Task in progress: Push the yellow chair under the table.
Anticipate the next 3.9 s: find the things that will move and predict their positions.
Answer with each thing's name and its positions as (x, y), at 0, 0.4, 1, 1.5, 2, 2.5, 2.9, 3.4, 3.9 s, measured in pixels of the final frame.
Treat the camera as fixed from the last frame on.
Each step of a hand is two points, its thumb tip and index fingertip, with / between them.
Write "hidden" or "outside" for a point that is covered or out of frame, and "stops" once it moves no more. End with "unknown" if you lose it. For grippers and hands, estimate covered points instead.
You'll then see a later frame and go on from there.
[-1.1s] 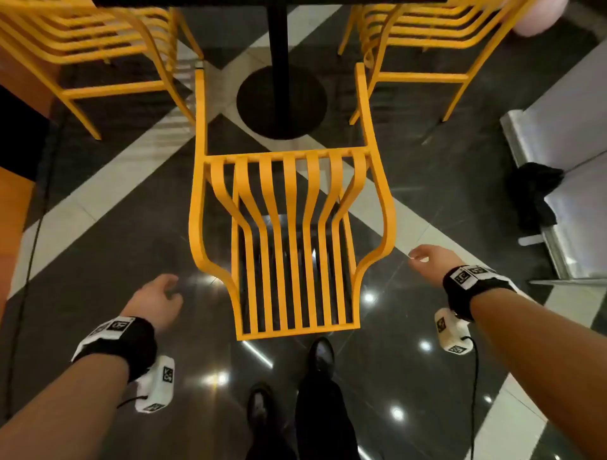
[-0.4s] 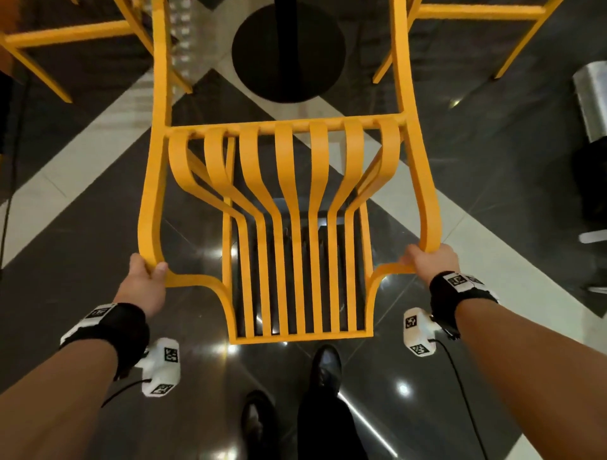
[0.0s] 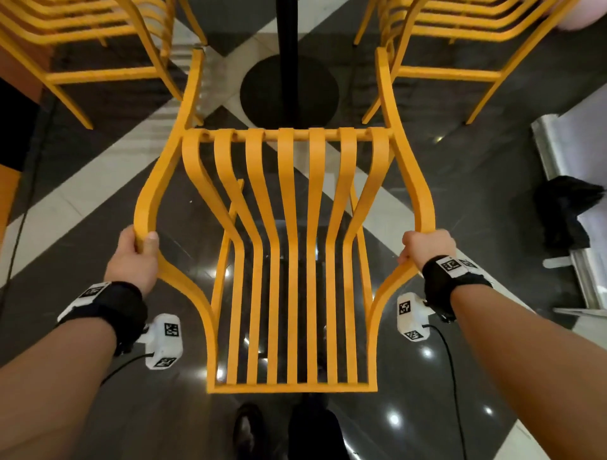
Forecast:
yellow slatted armchair: (292, 237) (307, 278) (311, 281) (311, 292) (328, 274) (331, 194) (299, 149) (257, 94) (257, 29)
left hand: (153, 233)/(149, 233) (248, 362)/(240, 312) outside/(283, 455) outside outside/(300, 440) (264, 306)/(241, 294) (236, 228)/(210, 231) (169, 155)/(179, 163) (167, 71)/(163, 76)
right hand: (409, 243)/(400, 253) (452, 219)/(444, 228) (475, 210)/(469, 214) (484, 210)/(515, 182) outside/(414, 403) (444, 314)/(454, 278) (427, 227)/(440, 218) (391, 164)/(406, 158) (360, 72)/(380, 85)

